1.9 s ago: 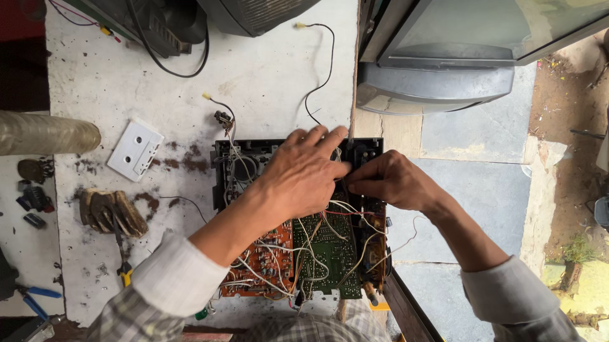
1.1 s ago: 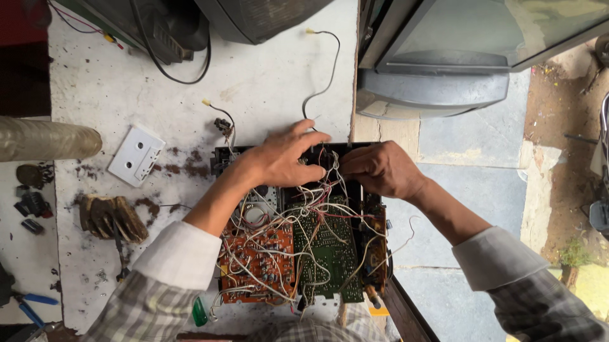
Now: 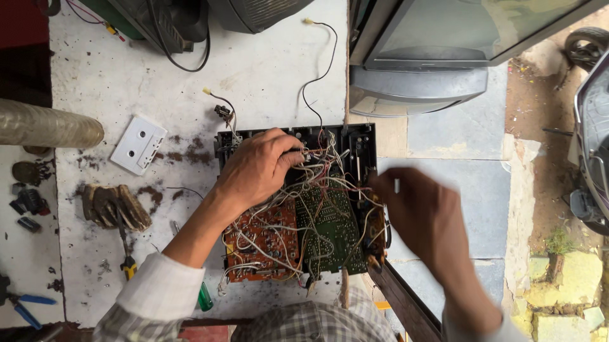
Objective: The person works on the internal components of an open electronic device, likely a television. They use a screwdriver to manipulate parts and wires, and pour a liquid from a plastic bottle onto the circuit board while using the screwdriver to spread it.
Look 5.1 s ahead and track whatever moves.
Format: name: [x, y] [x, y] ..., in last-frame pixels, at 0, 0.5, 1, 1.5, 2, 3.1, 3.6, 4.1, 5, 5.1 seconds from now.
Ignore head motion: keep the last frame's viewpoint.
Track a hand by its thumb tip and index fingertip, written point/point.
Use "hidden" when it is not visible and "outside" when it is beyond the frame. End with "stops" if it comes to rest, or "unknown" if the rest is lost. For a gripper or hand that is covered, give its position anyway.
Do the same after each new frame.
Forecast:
green and orange circuit board: [329, 228] [329, 228] [340, 245] [348, 239] [348, 242] [348, 229] [356, 227] [353, 230] [368, 262] [365, 248]
left hand: [303, 156]/[298, 150] [317, 135]/[311, 134] [316, 136]/[312, 140] [302, 203]/[299, 185] [317, 273]/[319, 238] [300, 174]/[351, 163] [328, 171]/[357, 163] [333, 169]/[355, 159] [374, 259]/[348, 216] [373, 264]/[350, 231]
right hand: [378, 182]/[383, 180] [362, 288]/[376, 275] [333, 283]/[356, 261] [350, 280]/[361, 272] [358, 277]/[371, 267] [330, 268]/[370, 260] [340, 265]/[375, 262] [345, 266]/[371, 276] [350, 305]/[370, 297] [367, 313]/[368, 285]

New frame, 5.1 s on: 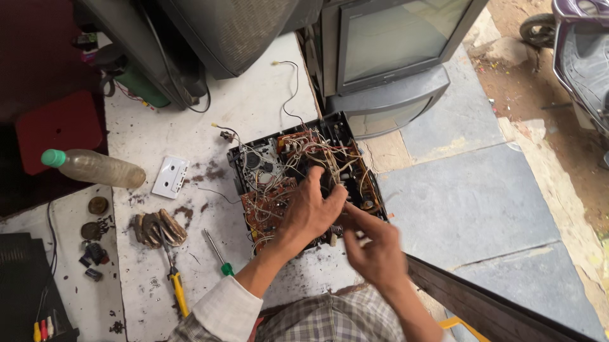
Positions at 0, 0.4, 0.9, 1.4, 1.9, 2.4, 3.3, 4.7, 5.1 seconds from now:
green and orange circuit board: [332, 178] [333, 174] [324, 178] [314, 186] [322, 193] [317, 201] [332, 199] [311, 187] [310, 182]
left hand: [342, 188]/[327, 181] [349, 195]/[322, 175] [323, 194]/[323, 188] [303, 194]/[312, 191] [308, 194]/[307, 198] [304, 205]/[310, 187] outside [298, 215]/[305, 208] [294, 219]/[302, 205]
right hand: [348, 227]/[340, 202] [316, 154]/[306, 126] [311, 147]/[305, 138] [359, 133]/[359, 122] [414, 237]/[415, 227] [342, 250]/[333, 246] [309, 328]/[301, 315] [326, 184]/[320, 161] [411, 258]/[415, 262]

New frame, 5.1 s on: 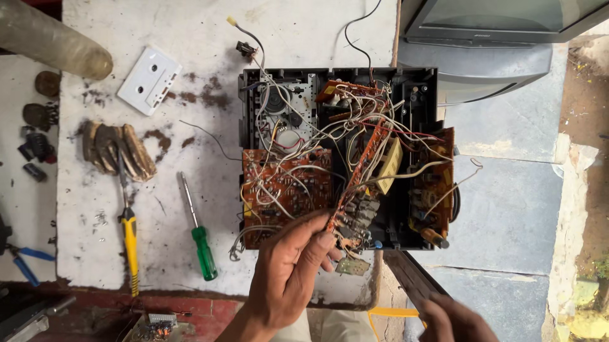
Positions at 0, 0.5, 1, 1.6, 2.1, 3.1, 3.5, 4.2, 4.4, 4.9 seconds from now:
green and orange circuit board: [363, 182] [360, 187] [363, 188] [360, 188] [372, 218] [384, 238] [380, 235] [371, 249] [372, 250] [364, 255]
left hand: [325, 238]/[337, 213] [319, 232]/[335, 213] [319, 231]/[335, 212] [322, 230]/[333, 213] [338, 253]/[359, 238] [359, 271]/[361, 255] [357, 272]/[358, 246] [358, 270]/[363, 246] [354, 269]/[359, 245] [343, 274]/[353, 245]
right hand: [434, 292]/[434, 296] [386, 252]/[392, 226] [406, 264]/[416, 260] [384, 255]/[388, 244] [375, 288]/[372, 276] [375, 282]/[380, 270] [364, 273]/[372, 263] [370, 275]/[377, 265] [365, 274]/[372, 267] [392, 316]/[420, 304]

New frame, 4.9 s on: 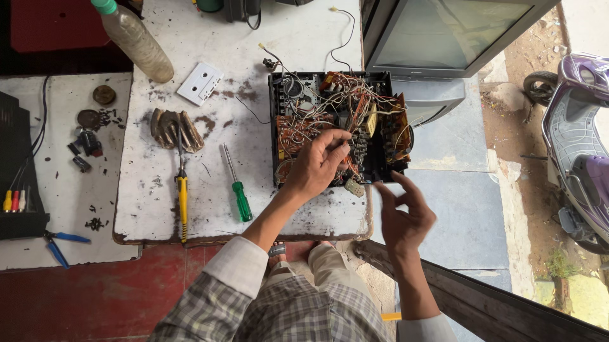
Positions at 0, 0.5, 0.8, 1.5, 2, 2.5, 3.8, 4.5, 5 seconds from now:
green-handled screwdriver: [237, 185] [237, 185] [237, 185] [237, 185] [257, 225] [256, 211] [322, 188] [317, 219] [311, 223]
left hand: [348, 147]/[351, 138] [341, 151]/[346, 141] [338, 154]/[340, 138] [204, 219]/[193, 211] [222, 213]/[235, 204] [219, 175]/[237, 182] [273, 193]/[303, 178] [274, 223]/[275, 227] [281, 234]/[279, 226]
right hand: [380, 188]/[394, 177] [356, 160]/[357, 151] [369, 161]/[349, 150] [253, 214]/[263, 194] [256, 237]/[257, 228] [262, 220]/[260, 235] [339, 202]/[331, 178] [337, 229]/[318, 208] [306, 236]/[304, 219]

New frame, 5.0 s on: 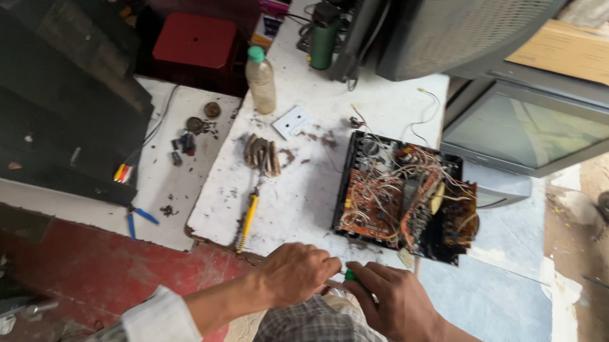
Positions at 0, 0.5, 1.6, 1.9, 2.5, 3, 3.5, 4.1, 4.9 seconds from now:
green-handled screwdriver: [348, 275] [347, 195] [280, 86] [326, 130] [383, 147] [485, 244] [468, 247] [421, 230] [449, 296]
clear plastic bottle: [261, 83] [261, 83] [246, 107] [244, 103] [259, 98] [323, 144] [344, 161] [346, 155] [327, 203]
green bottle cap: [256, 54] [256, 54] [256, 77] [274, 116] [299, 171] stops
left hand: [322, 277]/[322, 269] [299, 164]/[290, 138] [250, 126]/[271, 98] [250, 123]/[259, 89] [267, 124]/[281, 83] [326, 171]/[360, 144] [349, 189]/[389, 170] [357, 180]/[390, 177] [332, 218]/[336, 185]
right hand: [348, 288]/[351, 271] [371, 169]/[367, 160] [264, 83]/[266, 78] [308, 136]/[325, 133] [382, 133]/[383, 123] [534, 282]/[553, 273] [507, 282]/[527, 272] [440, 257]/[462, 253] [468, 324]/[477, 320]

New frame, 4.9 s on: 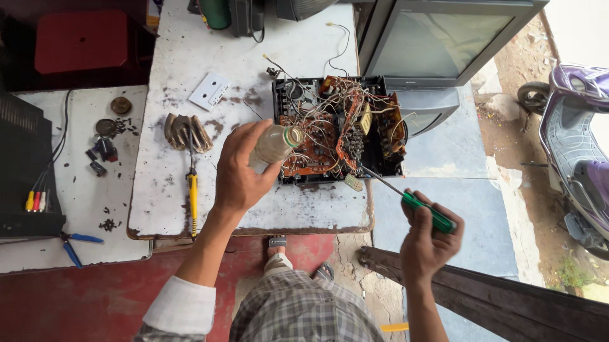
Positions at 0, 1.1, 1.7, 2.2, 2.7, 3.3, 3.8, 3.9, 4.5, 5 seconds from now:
green-handled screwdriver: [406, 197] [367, 184] [400, 177] [375, 163] [378, 172] [366, 163] [366, 165] [367, 166] [421, 189] [387, 179]
clear plastic bottle: [268, 145] [267, 163] [277, 157] [275, 158] [280, 150] [280, 118] [284, 118] [284, 118] [284, 138] [273, 148]
left hand: [278, 159]/[267, 121] [277, 176]/[268, 139] [284, 174]/[281, 135] [281, 173]/[278, 135] [291, 168]/[298, 131] [300, 139]/[324, 117] [305, 138]/[327, 120] [307, 139]/[328, 120] [298, 156]/[300, 116] [283, 165]/[278, 124]
right hand: [425, 211]/[433, 205] [364, 192]/[386, 204] [404, 189]/[429, 191] [384, 173]/[400, 171] [400, 179]/[436, 169] [382, 177]/[411, 171] [381, 177]/[408, 174] [382, 177]/[409, 174] [443, 204]/[459, 203] [399, 190]/[415, 192]

